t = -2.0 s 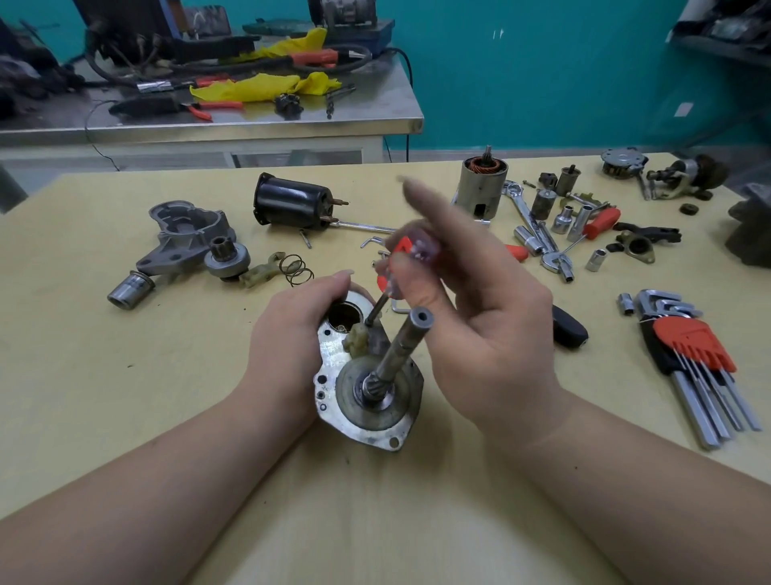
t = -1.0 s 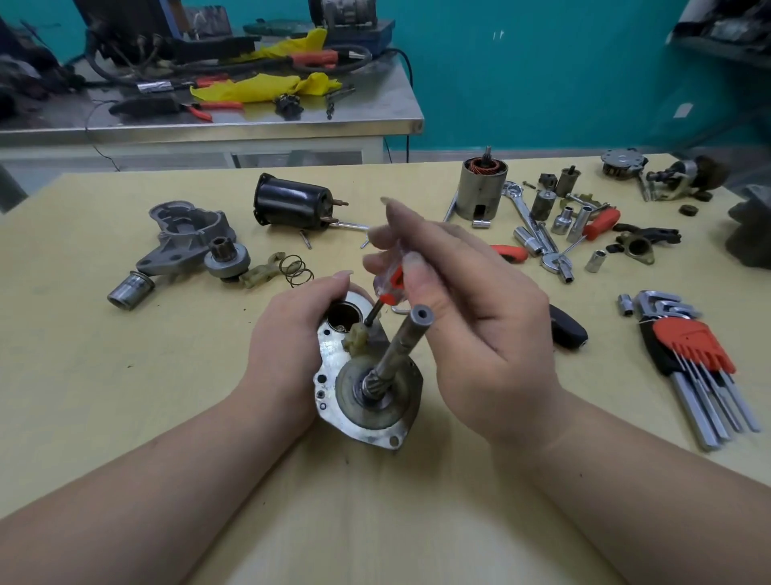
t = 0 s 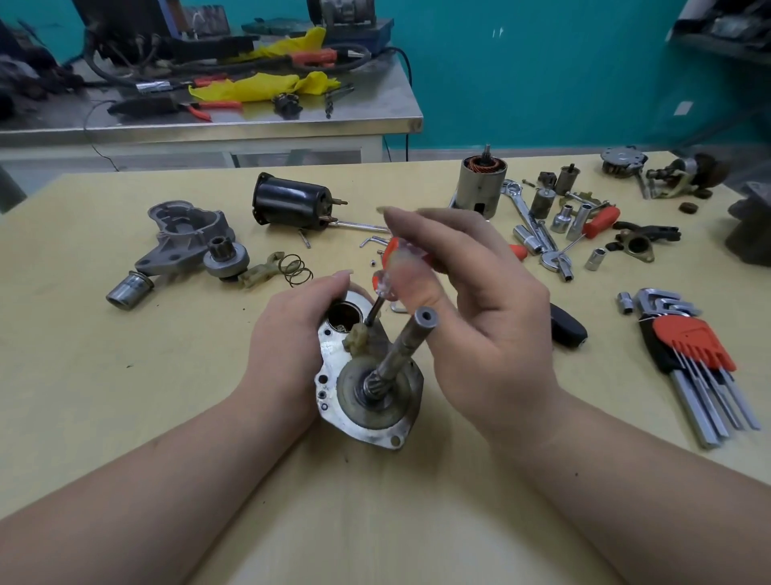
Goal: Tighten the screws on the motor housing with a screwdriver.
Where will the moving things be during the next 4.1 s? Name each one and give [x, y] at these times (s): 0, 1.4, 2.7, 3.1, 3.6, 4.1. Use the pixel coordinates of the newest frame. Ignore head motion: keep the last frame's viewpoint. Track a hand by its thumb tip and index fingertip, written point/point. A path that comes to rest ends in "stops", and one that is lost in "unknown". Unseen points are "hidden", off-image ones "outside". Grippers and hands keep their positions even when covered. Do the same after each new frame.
screwdriver with red and clear handle: [389, 275] [391, 266] [392, 275] [404, 270] [404, 303] [366, 334]
left hand: [343, 282]/[362, 294] [345, 279]/[359, 298] [339, 276]/[353, 291] [345, 273]/[352, 309] [335, 271]/[358, 315] [301, 254]/[357, 303]
right hand: [404, 260]/[399, 219] [377, 271]/[385, 217] [392, 268]/[380, 221] [394, 268]/[390, 228] [383, 314]/[386, 290] [382, 242]/[382, 243]

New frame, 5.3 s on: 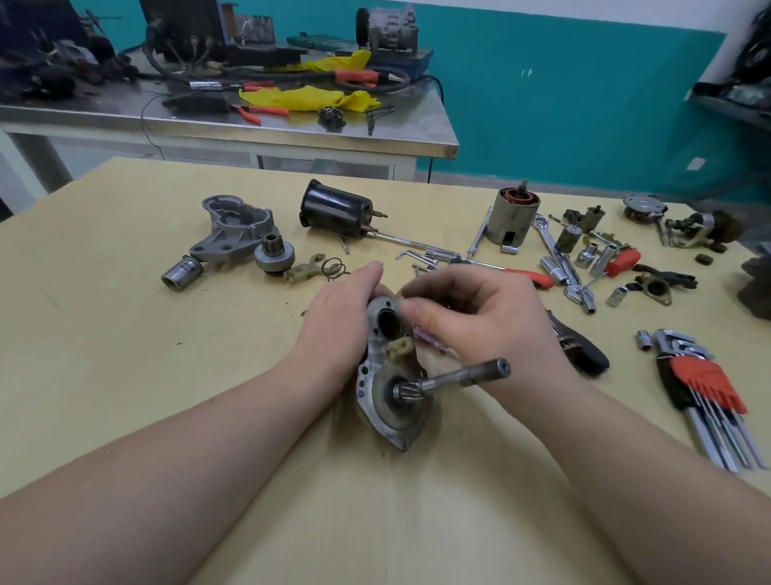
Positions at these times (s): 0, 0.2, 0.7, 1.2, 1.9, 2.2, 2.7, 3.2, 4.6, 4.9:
metal motor housing with shaft: [394, 374] [391, 389] stops
left hand: [376, 263]/[397, 316] [388, 265]/[411, 319] [397, 274]/[416, 322] [394, 274]/[418, 325] [405, 270]/[415, 316] [405, 272]/[413, 310] [400, 271]/[411, 311] [399, 269]/[415, 307] [397, 258]/[413, 324] [395, 253]/[415, 322]
right hand: [399, 308]/[403, 299] [401, 325]/[405, 317] [392, 338]/[396, 326] [399, 341]/[406, 329] [391, 342]/[397, 328] [385, 342]/[393, 328] [394, 342]/[396, 332] stops

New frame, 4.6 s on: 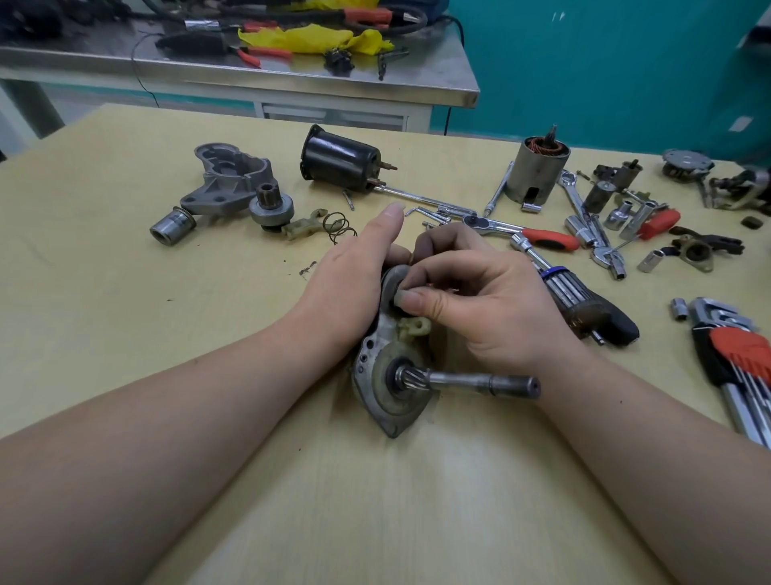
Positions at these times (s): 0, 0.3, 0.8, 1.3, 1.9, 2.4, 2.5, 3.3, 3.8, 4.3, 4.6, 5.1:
metal motor housing with shaft: [393, 357] [393, 356] [390, 353] [393, 352] [395, 352] [391, 341] [389, 336] [430, 271] [441, 266] [430, 262] [425, 260] [390, 286]
small silver screw: hidden hidden hidden hidden hidden [378, 292] [371, 285] hidden hidden hidden [379, 229] [346, 256]
left hand: [404, 207]/[421, 285] [402, 201]/[423, 283] [394, 202]/[421, 282] [396, 200]/[422, 277] [398, 202]/[423, 279] [378, 189]/[420, 274] [367, 197]/[415, 279] [383, 211]/[410, 236] [397, 206]/[414, 225] [387, 202]/[404, 212] [367, 200]/[403, 216] [351, 174]/[392, 227]
right hand: [403, 302]/[404, 290] [401, 299]/[401, 285] [384, 299]/[405, 274] [392, 304]/[412, 292] [404, 305]/[412, 294] [441, 222]/[437, 246] [450, 220]/[442, 243] [419, 292]/[442, 200] [434, 276]/[447, 205] [416, 282]/[439, 191] [412, 285]/[435, 197] [417, 305]/[384, 251]

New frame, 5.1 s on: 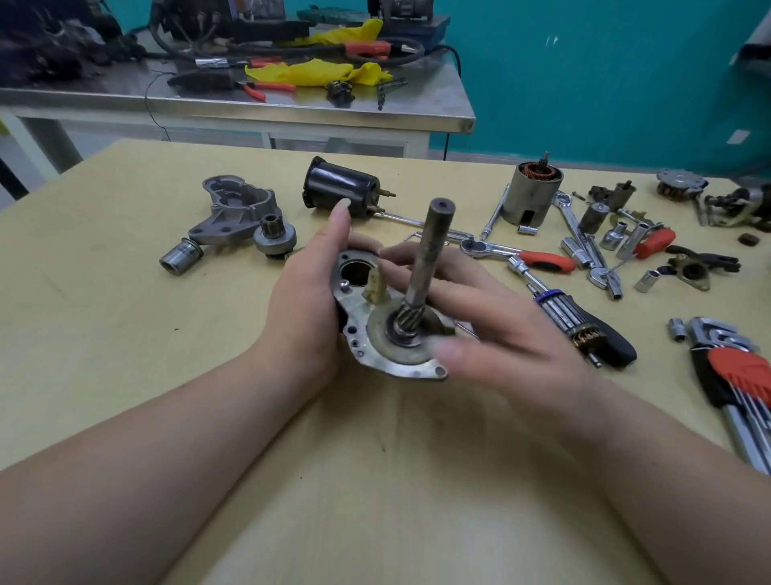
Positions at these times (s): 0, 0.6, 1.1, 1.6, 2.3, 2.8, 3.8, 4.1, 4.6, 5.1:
metal motor housing with shaft: [388, 314] [423, 348] [424, 365] [427, 365] [428, 365] [426, 364] [416, 337] stops
screwdriver with red and clear handle: hidden [449, 300] [493, 252] [487, 291] [475, 302] [471, 308] [454, 279] [450, 276] [451, 269] [451, 267]
small silver screw: [345, 286] [392, 322] [397, 335] [398, 333] [408, 341] [408, 343] [398, 309] [399, 306] stops
left hand: [349, 210]/[389, 257] [398, 232]/[425, 295] [422, 250]/[440, 303] [406, 320]/[432, 305] [407, 317]/[435, 308] [402, 316]/[429, 298] [389, 220]/[420, 281] [386, 214]/[419, 277] stops
right hand: [412, 335]/[380, 282] [437, 293]/[436, 272] [465, 273]/[484, 206] [453, 302]/[474, 258] [449, 325]/[462, 273] [446, 333]/[456, 278] [460, 283]/[458, 224] [458, 260]/[462, 223] [480, 244]/[465, 206] [469, 251]/[470, 199]

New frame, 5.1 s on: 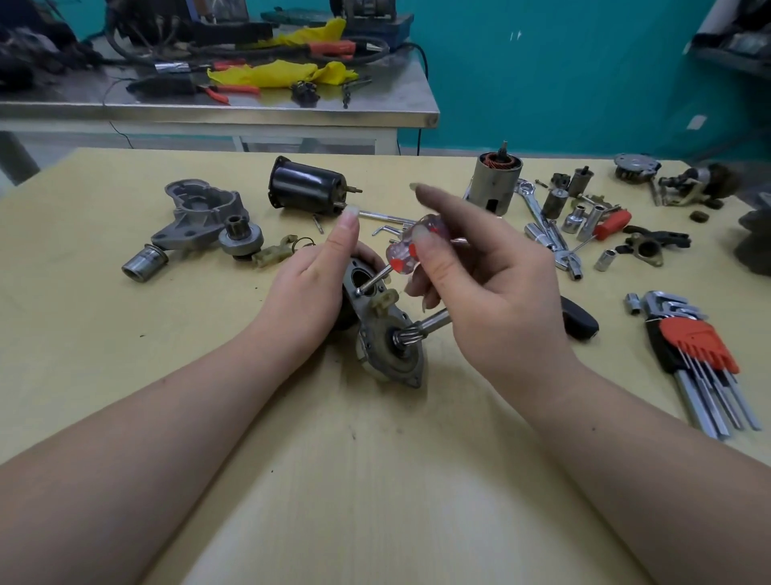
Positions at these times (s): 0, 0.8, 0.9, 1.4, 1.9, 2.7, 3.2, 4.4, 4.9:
screwdriver with red and clear handle: [404, 253] [404, 258] [404, 256] [403, 252] [405, 252] [402, 253] [401, 257] [422, 259] [417, 262]
small silver screw: [359, 291] [358, 292] [359, 292] [357, 293] [361, 291] [359, 290] [355, 294] [345, 303] [341, 302]
left hand: [341, 204]/[383, 264] [338, 206]/[383, 264] [339, 204]/[383, 265] [341, 204]/[382, 268] [337, 204]/[386, 262] [334, 202]/[381, 261] [332, 207]/[381, 259] [328, 204]/[377, 277] [323, 204]/[373, 278]
right hand: [422, 237]/[420, 187] [409, 242]/[409, 206] [414, 234]/[411, 202] [424, 240]/[413, 200] [408, 237]/[415, 209] [424, 238]/[410, 186] [392, 241]/[405, 233] [431, 248]/[429, 226] [424, 259]/[419, 221]

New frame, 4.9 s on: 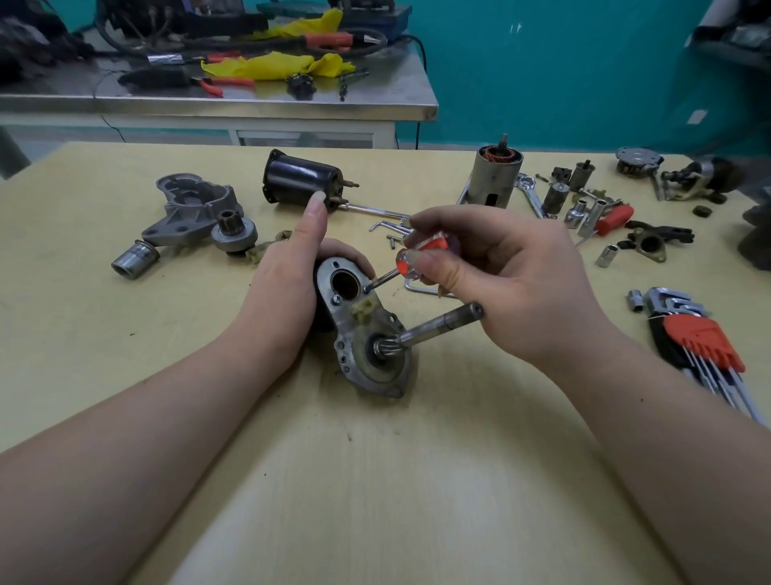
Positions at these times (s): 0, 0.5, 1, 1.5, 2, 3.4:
screwdriver with red and clear handle: [414, 258] [411, 259] [406, 260] [405, 258] [414, 262] [389, 262]
left hand: [318, 198]/[370, 274] [317, 198]/[369, 272] [320, 194]/[370, 272] [347, 234]/[364, 281] [313, 197]/[372, 264] [312, 191]/[371, 261]
right hand: [422, 255]/[416, 215] [420, 245]/[417, 207] [419, 260]/[397, 218] [421, 253]/[412, 207] [419, 256]/[410, 210] [399, 270]/[398, 209]

